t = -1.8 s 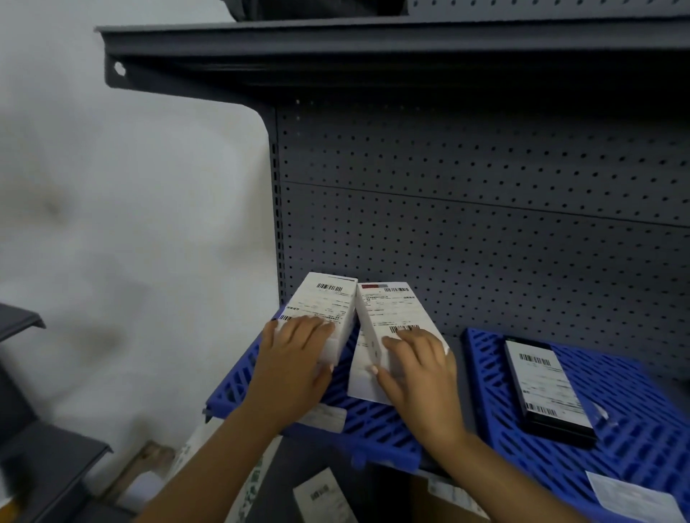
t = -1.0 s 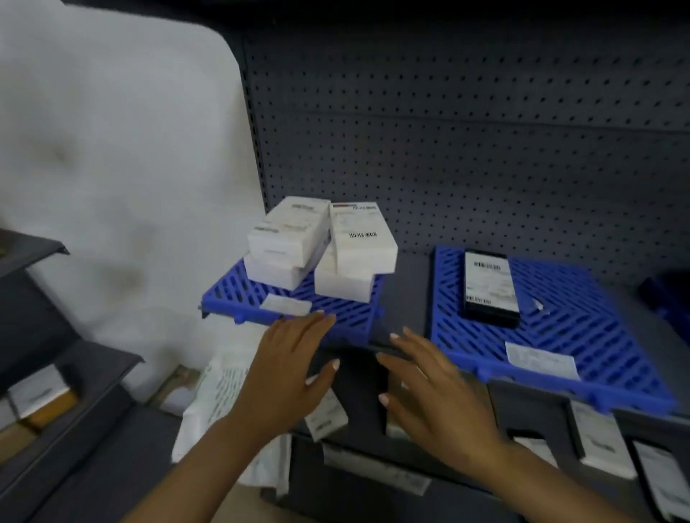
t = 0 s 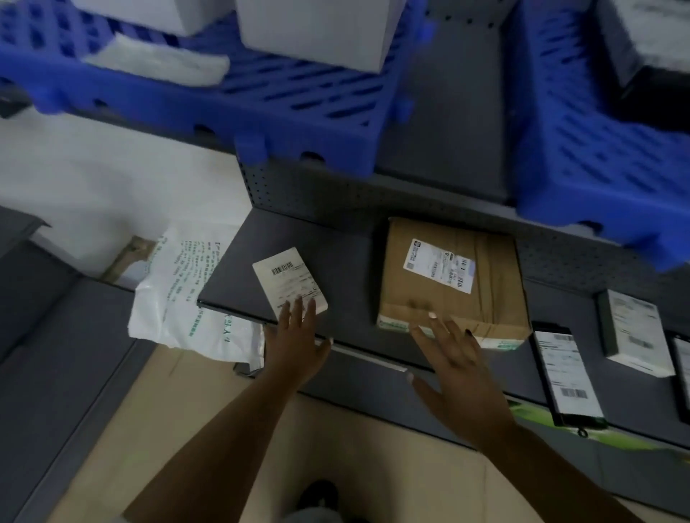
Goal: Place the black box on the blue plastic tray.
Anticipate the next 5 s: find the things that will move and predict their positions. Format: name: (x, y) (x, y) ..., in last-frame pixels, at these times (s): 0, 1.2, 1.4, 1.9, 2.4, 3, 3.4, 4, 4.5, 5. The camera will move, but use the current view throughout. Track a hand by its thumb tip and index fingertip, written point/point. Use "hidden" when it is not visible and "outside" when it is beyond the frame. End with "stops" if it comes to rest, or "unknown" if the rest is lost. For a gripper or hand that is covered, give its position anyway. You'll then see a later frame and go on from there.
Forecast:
white box with barcode label: (289, 284) (381, 297) (449, 342) (506, 371) (478, 341) (528, 394) outside outside outside outside
black box with white label: (567, 374) (567, 374) (567, 374) (567, 374) (566, 367) (673, 422) outside outside outside outside
left hand: (331, 332)/(309, 294) (438, 370)/(426, 313) (531, 424)/(504, 361) (593, 454)/(565, 387) (534, 409)/(523, 358) (628, 508)/(601, 421) outside unknown
right hand: (410, 370)/(413, 325) (579, 439)/(567, 379) outside/(668, 430) (689, 489)/(669, 426) (546, 406)/(557, 365) outside/(666, 439) outside unknown

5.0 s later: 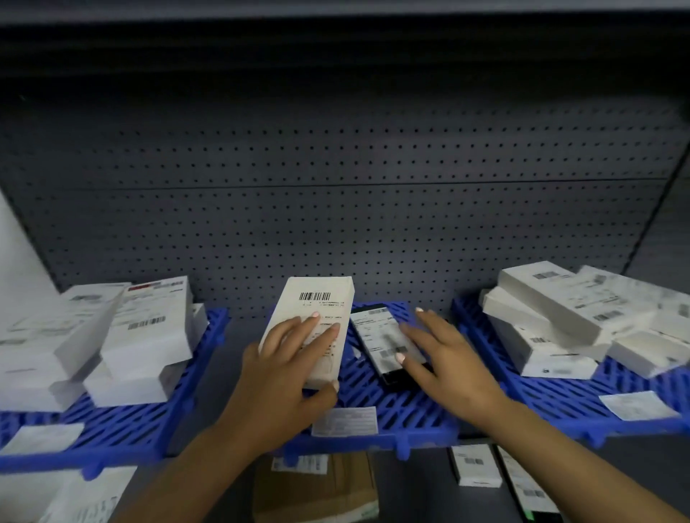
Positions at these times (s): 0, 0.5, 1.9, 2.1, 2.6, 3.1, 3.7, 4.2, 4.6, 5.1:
white box with barcode label: (308, 329) (482, 274) (592, 282) (587, 285) stops
small white box with label: (475, 465) (475, 465) (475, 465) (475, 465) (475, 465) (475, 465) (475, 465) (475, 465) (475, 456) (533, 518)
black box with white label and green mark: (528, 485) (528, 485) (528, 485) (528, 485) (528, 485) (528, 485) (528, 485) (528, 485) (558, 480) (619, 509)
left hand: (335, 382)/(335, 325) (533, 322)/(530, 264) outside/(662, 293) outside outside/(675, 498) outside/(595, 506) outside/(520, 479) (514, 499)/(485, 463) (503, 480)/(481, 451) outside/(523, 522)
right hand: (401, 355)/(399, 321) (614, 324)/(603, 289) outside outside outside outside outside/(585, 490) (522, 518)/(513, 481) outside/(547, 496) outside/(606, 520)

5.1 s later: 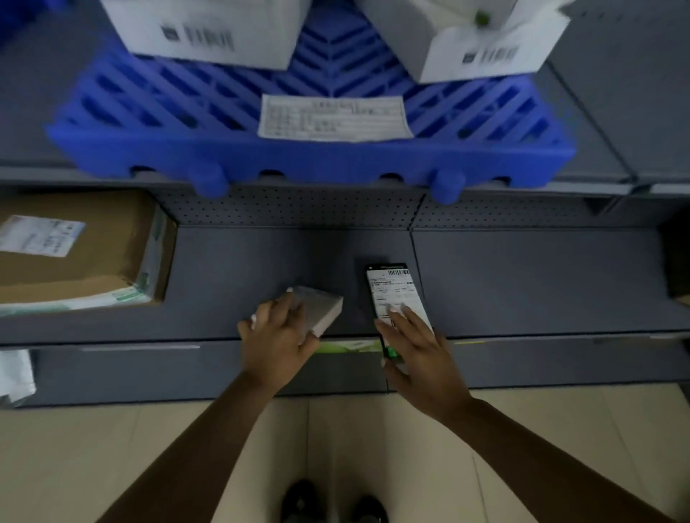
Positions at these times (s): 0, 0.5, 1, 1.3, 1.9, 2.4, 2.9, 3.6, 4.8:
small white box with label: (305, 311) (285, 395) hidden hidden hidden outside outside outside outside
black box with white label and green mark: (398, 307) (423, 374) hidden hidden hidden hidden hidden hidden outside
left hand: (309, 335)/(297, 314) (288, 426)/(282, 375) unknown
right hand: (384, 355)/(378, 316) (413, 450)/(392, 385) unknown

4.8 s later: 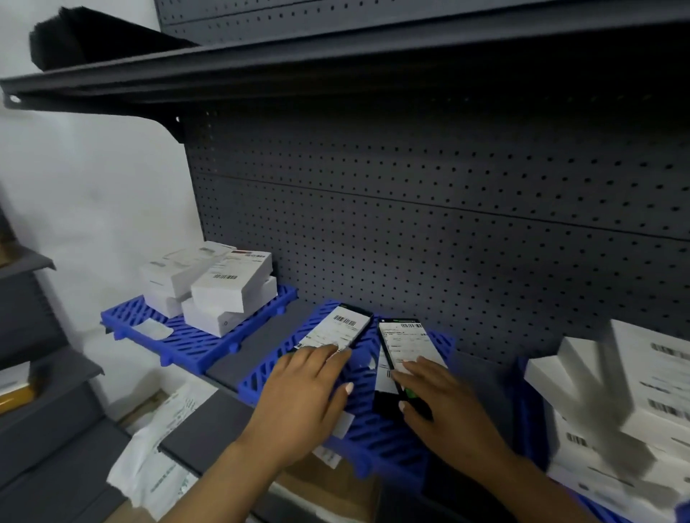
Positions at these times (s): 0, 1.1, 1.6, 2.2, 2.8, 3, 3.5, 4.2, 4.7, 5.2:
black box with white label and green mark: (412, 358) (376, 355) hidden hidden hidden hidden hidden hidden hidden hidden
left hand: (349, 384)/(348, 354) outside unknown
right hand: (397, 397)/(389, 362) outside unknown

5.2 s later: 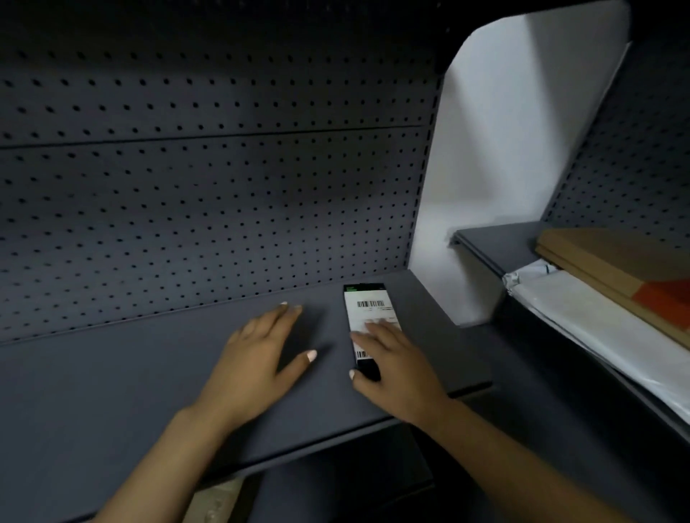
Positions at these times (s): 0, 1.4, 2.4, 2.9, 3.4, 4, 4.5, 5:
black box with barcode label: (372, 324) outside outside outside outside outside hidden hidden

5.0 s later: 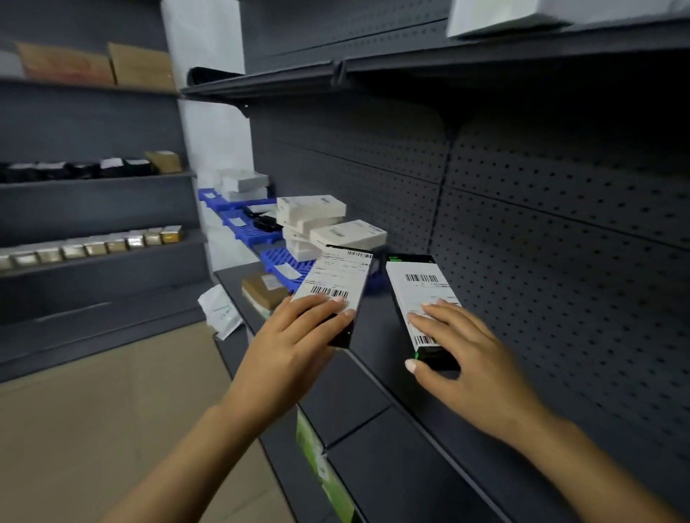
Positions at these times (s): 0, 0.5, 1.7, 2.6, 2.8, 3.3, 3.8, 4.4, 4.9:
black box with barcode label: (424, 307) (252, 243) (246, 198) (268, 201) (267, 200) (262, 192) (262, 192) hidden hidden
black box with white label and orange mark: (333, 291) (233, 249) (243, 212) (296, 226) (297, 226) (308, 224) (308, 224) (308, 224) hidden
left hand: (334, 340)/(346, 309) (205, 272)/(214, 251) (212, 204)/(221, 198) (251, 213)/(259, 204) (249, 211)/(259, 207) (249, 204)/(258, 204) (228, 180)/(247, 166) (169, 200)/(197, 158) (225, 208)/(270, 128)
right hand: (414, 361)/(408, 314) (245, 280)/(252, 252) (238, 215)/(245, 200) (256, 213)/(270, 208) (256, 213)/(269, 207) (249, 206)/(266, 197) (222, 189)/(244, 178) (132, 198)/(167, 168) (156, 222)/(220, 177)

